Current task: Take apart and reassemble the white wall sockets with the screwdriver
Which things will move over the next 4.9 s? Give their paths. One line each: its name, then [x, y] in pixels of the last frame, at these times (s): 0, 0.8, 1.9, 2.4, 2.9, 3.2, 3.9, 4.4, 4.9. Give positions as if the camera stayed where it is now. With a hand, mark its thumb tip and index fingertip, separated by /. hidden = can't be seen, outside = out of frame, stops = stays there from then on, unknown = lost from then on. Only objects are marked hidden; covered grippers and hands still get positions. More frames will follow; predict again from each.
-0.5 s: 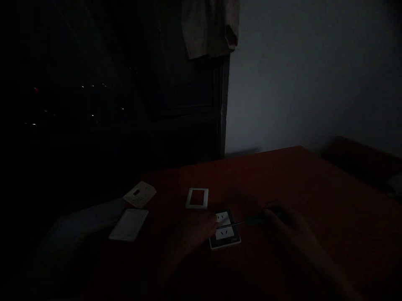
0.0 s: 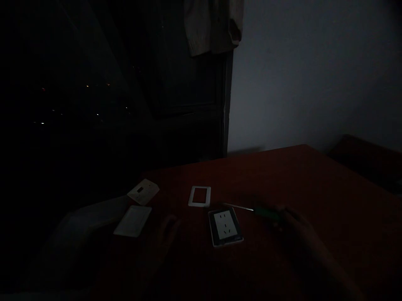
green-handled screwdriver: [258, 212] [246, 214] [237, 204] [236, 204] [237, 205] [237, 205] [240, 210] [246, 207] [256, 203]
white socket module with dark rim: [225, 226] [225, 226] [228, 230] [229, 233] [230, 236] [230, 238] [196, 217] [199, 221] [209, 225]
white socket back box: hidden hidden [230, 232] [230, 232] [231, 232] [231, 233] [227, 236] [233, 231] [237, 219]
left hand: [177, 219]/[179, 224] [167, 222]/[170, 222] [227, 250]/[229, 220] [232, 257]/[229, 219] [234, 257]/[231, 220] [233, 257]/[233, 219] [197, 227]/[197, 201] [200, 231]/[201, 205] [220, 245]/[214, 205]
right hand: [276, 211]/[273, 210] [260, 217]/[253, 222] [247, 211]/[241, 216] [247, 212]/[240, 216] [246, 212]/[241, 215] [246, 212]/[239, 213] [238, 225]/[237, 214] [243, 223]/[239, 218] [247, 214]/[246, 209]

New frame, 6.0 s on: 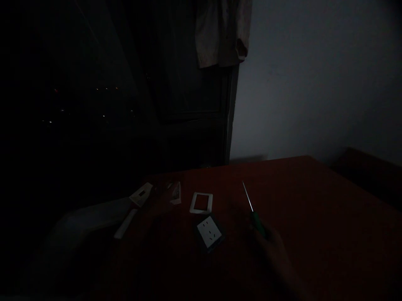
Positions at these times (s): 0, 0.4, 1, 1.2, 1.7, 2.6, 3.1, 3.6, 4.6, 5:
green-handled screwdriver: [254, 216] [249, 216] [242, 216] [241, 217] [241, 217] [226, 217] stops
white square socket frame: [202, 203] [202, 203] [202, 204] [201, 202] [212, 224] [216, 229] [216, 229] [216, 229] [216, 233] [216, 233]
left hand: [180, 194]/[182, 182] [197, 223]/[199, 206] [197, 214]/[202, 213] [199, 211]/[202, 212] [206, 242]/[212, 238] [212, 248]/[210, 214] [212, 247]/[214, 217] [212, 248]/[215, 217] [217, 254]/[215, 216] [217, 254]/[212, 216]
right hand: [249, 225]/[247, 223] [247, 226]/[247, 219] [240, 227]/[238, 221] [240, 227]/[239, 221] [239, 228]/[236, 223] [226, 226]/[222, 221] [225, 225]/[222, 218] [225, 224]/[221, 219] [224, 229]/[220, 220] [224, 228]/[220, 216]

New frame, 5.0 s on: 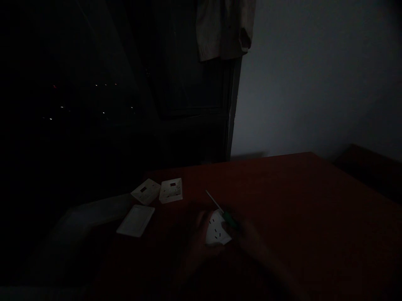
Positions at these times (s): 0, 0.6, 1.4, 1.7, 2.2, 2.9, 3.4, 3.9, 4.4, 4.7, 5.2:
green-handled screwdriver: [225, 214] [225, 214] [225, 213] [224, 214] [224, 214] [199, 207] [185, 206] stops
white socket module with dark rim: [217, 229] [218, 228] [213, 225] [208, 220] [192, 216] [172, 210] [172, 211] [169, 214] stops
white square socket frame: [217, 228] [218, 226] [213, 225] [209, 220] [193, 216] [173, 210] [172, 211] [169, 214] stops
left hand: [218, 249]/[213, 212] [217, 241]/[220, 222] [214, 239]/[210, 213] [209, 233]/[205, 209] unknown
right hand: [225, 224]/[221, 212] [225, 223]/[222, 210] [229, 217]/[221, 212] [227, 218]/[221, 215] [228, 219]/[223, 210] [199, 226]/[196, 206] [205, 230]/[196, 218] [223, 224]/[214, 216] [224, 222]/[216, 212] [223, 219]/[217, 217] [220, 221]/[215, 225]

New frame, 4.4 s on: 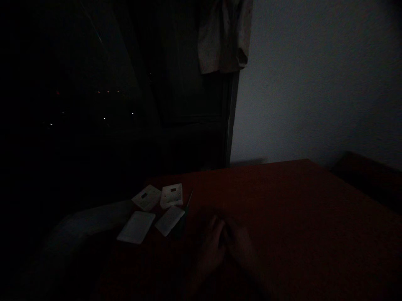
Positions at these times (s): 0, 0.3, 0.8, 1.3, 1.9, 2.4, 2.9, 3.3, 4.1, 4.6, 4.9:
left hand: [218, 244]/[226, 223] [217, 237]/[227, 224] [215, 237]/[224, 225] [217, 235]/[224, 228] [223, 234]/[224, 231] [221, 236]/[223, 230] stops
right hand: [224, 228]/[216, 219] [224, 225]/[217, 223] [221, 228]/[216, 232] [219, 227]/[214, 230] [218, 228]/[221, 243] [222, 227]/[220, 238] [224, 226]/[219, 236] [224, 226]/[219, 234] [224, 226]/[220, 236] [223, 229]/[216, 232] [223, 229]/[217, 233]

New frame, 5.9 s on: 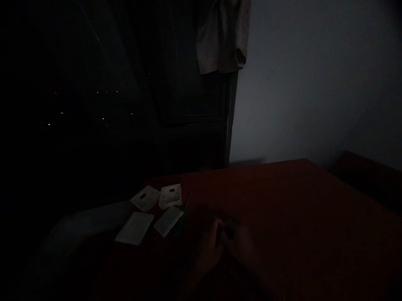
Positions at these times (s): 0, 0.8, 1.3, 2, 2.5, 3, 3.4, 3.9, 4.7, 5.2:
left hand: [218, 238]/[225, 228] [217, 239]/[225, 232] [214, 237]/[222, 229] [215, 237]/[221, 230] [215, 238]/[221, 230] [215, 238]/[221, 229] [215, 237]/[221, 229] [216, 235]/[222, 227] [215, 229]/[222, 227] [214, 229]/[221, 227]

